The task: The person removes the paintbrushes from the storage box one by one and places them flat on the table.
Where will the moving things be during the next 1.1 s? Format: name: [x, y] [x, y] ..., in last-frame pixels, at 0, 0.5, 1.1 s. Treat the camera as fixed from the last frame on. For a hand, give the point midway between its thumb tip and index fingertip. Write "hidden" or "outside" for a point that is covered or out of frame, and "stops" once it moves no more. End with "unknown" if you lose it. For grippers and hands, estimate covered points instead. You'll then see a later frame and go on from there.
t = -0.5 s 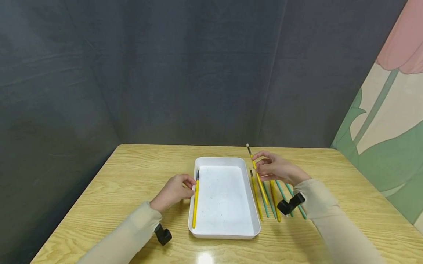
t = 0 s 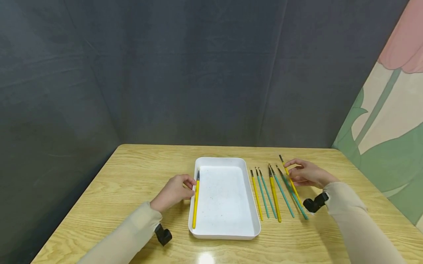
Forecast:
thin yellow paintbrush: [291, 180] [298, 189] [297, 189]
right hand: [291, 171] [297, 181] [295, 183]

